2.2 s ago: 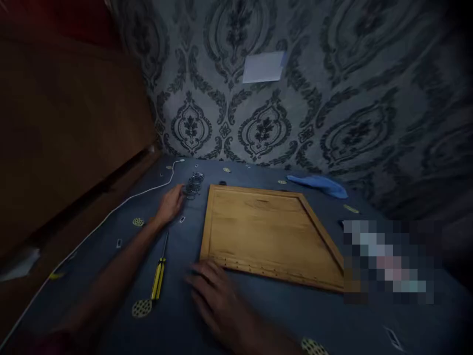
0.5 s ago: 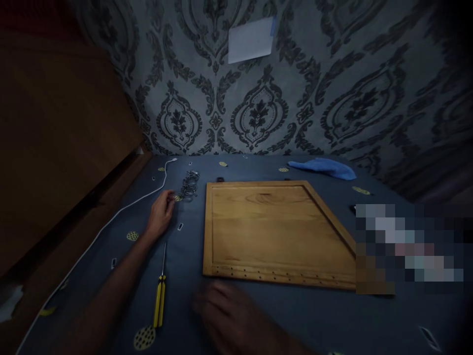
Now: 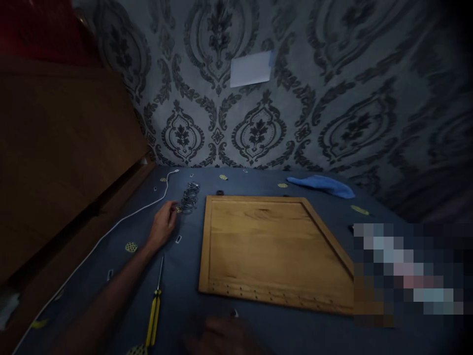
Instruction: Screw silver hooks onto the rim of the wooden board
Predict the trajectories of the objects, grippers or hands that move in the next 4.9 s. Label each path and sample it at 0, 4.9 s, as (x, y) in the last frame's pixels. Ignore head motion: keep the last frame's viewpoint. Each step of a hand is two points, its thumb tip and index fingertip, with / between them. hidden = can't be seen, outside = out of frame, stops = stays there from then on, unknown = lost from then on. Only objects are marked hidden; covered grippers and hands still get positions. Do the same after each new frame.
left hand: (175, 209)/(178, 205) (197, 181)/(195, 177)

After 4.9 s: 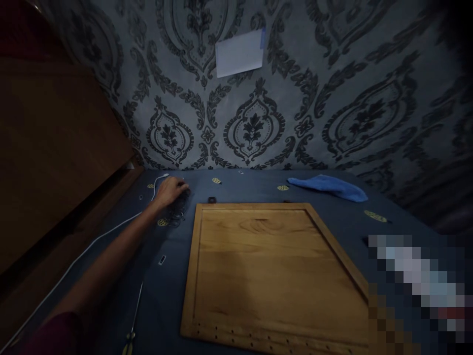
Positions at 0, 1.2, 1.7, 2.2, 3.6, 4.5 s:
left hand: (186, 187)/(185, 182) (162, 202)/(163, 204) (164, 222)/(166, 223) (165, 210)/(166, 209) (166, 217)/(166, 217) (184, 219)/(180, 212)

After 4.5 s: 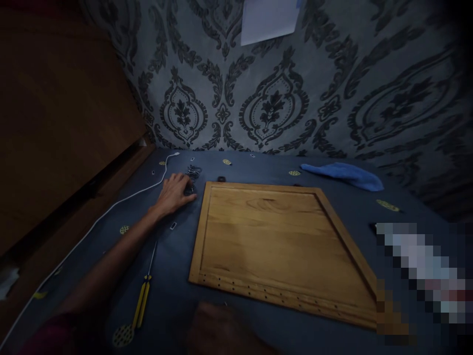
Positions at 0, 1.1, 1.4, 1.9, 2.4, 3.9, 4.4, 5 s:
left hand: (195, 195)/(191, 188) (173, 199)/(178, 198) (172, 200)/(175, 204) (170, 201)/(171, 204) (172, 199)/(172, 201) (201, 236)/(208, 238) (191, 222)/(199, 224) (148, 223)/(153, 222)
right hand: (172, 351)/(190, 348) (189, 341)/(185, 354) (190, 340)/outside (190, 339)/outside (189, 341)/outside (185, 341)/(180, 352) (185, 343)/(178, 349) outside

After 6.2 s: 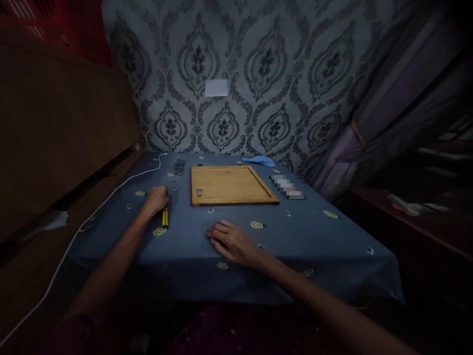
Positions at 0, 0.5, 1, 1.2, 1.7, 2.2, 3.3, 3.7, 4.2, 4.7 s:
yellow-handled screwdriver: (166, 214) (181, 221) (189, 215) (189, 211) (199, 197) (214, 171) (216, 178) stops
left hand: (172, 196)/(169, 191) (189, 197)/(188, 196) unknown
right hand: (211, 239)/(207, 240) (197, 239)/(192, 216) (187, 233)/(184, 223) (189, 237)/(184, 224) (199, 212)/(192, 210) (219, 186)/(211, 177) (222, 188)/(217, 185) (222, 189)/(217, 187) stops

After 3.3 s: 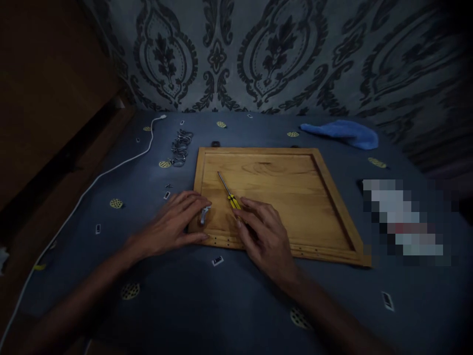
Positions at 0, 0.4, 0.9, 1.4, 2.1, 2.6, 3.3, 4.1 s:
silver hook: (204, 214) (204, 212) (202, 209) (193, 231) (199, 239) (198, 239) stops
left hand: (211, 236)/(214, 207) (207, 223)/(210, 204) (202, 213)/(204, 207) (194, 242)/(197, 236) (202, 261)/(208, 259) (199, 261)/(205, 258) (199, 262)/(205, 258) (199, 266)/(197, 244)
right hand: (241, 219)/(231, 213) (240, 220)/(230, 216) (238, 221)/(228, 217) (236, 222)/(227, 217) (214, 249)/(201, 239) (213, 248)/(201, 240) (210, 253)/(197, 243) (210, 252)/(198, 244)

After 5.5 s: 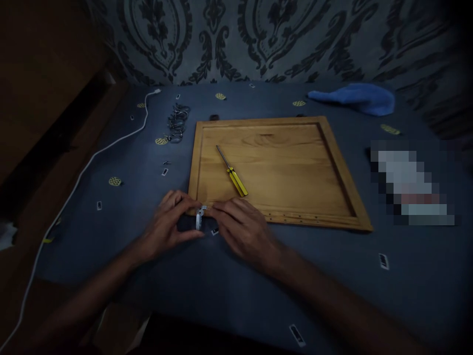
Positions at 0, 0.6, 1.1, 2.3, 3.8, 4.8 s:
yellow-handled screwdriver: (234, 175) (234, 175) (234, 175) (231, 174) (213, 160) (213, 160)
silver hook: (200, 218) (200, 217) (200, 217) (204, 197) (199, 218) (199, 218)
left hand: (206, 231)/(203, 206) (206, 228)/(203, 207) (205, 230)/(203, 205) (208, 207)/(205, 188) (202, 229)/(199, 210) (202, 229)/(202, 208)
right hand: (217, 218)/(205, 212) (215, 222)/(202, 215) (215, 222)/(202, 218) (237, 192)/(231, 176) (215, 224)/(205, 219) (212, 226)/(200, 219)

